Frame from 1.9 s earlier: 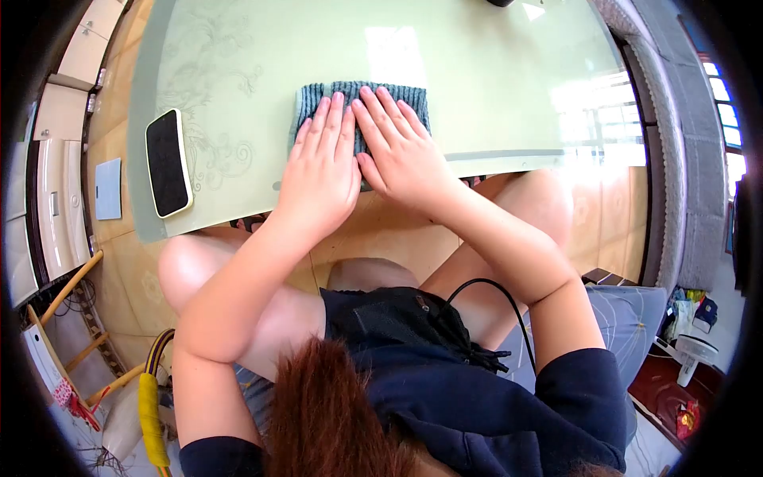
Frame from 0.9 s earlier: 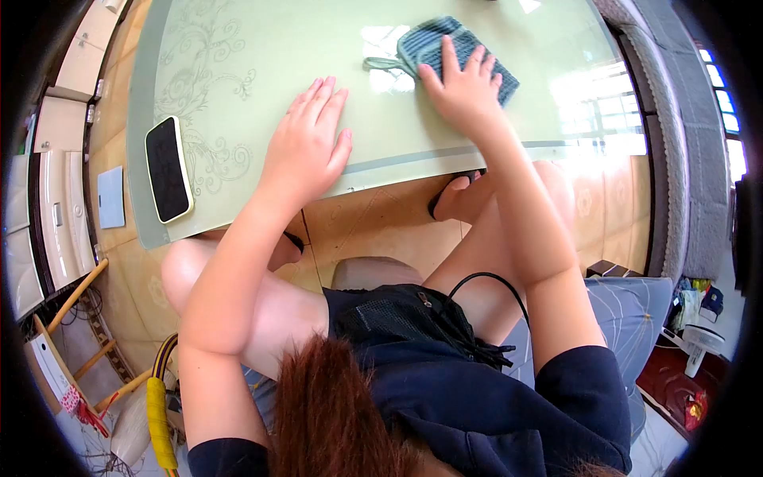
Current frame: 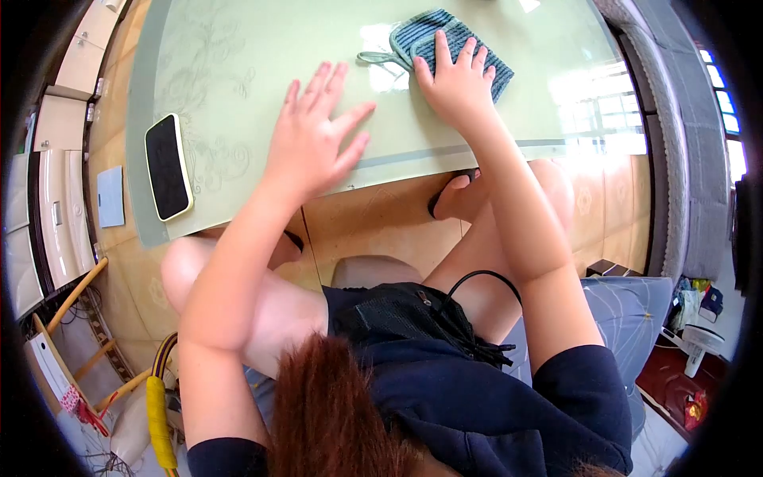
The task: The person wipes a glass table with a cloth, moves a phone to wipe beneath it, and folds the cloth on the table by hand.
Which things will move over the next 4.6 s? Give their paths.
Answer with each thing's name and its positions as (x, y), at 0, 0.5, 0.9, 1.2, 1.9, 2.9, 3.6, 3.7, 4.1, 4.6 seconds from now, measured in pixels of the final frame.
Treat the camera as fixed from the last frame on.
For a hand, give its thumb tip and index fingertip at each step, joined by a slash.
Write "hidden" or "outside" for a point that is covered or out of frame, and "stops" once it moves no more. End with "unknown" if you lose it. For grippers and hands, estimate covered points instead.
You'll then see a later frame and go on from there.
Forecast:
left hand: (361, 130)/(366, 102) (393, 159)/(404, 132) (363, 118)/(364, 96) (369, 147)/(371, 130) (360, 137)/(359, 121) (373, 151)/(375, 112) (375, 161)/(388, 126) (374, 158)/(383, 124) (371, 154)/(379, 122) (370, 152)/(378, 122)

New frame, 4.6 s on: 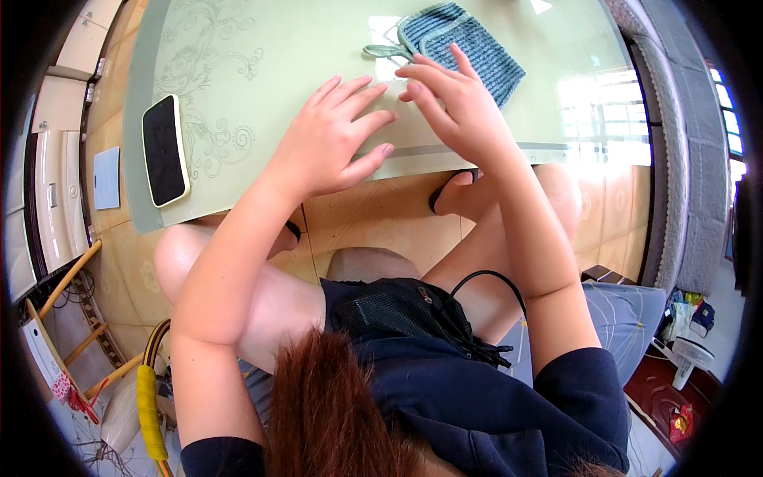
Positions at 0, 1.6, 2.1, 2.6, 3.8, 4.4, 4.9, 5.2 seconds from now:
blue striped cloth: (461, 54) (466, 49) (467, 45) (474, 44) (385, 102) (460, 54) (370, 154) (374, 150)
right hand: (414, 87)/(406, 76) (439, 58)/(433, 48) (459, 51)/(454, 40) (448, 54)/(445, 40) (344, 152)/(340, 104) (414, 49)/(430, 19) (391, 117)/(375, 106) (440, 78)/(412, 58)

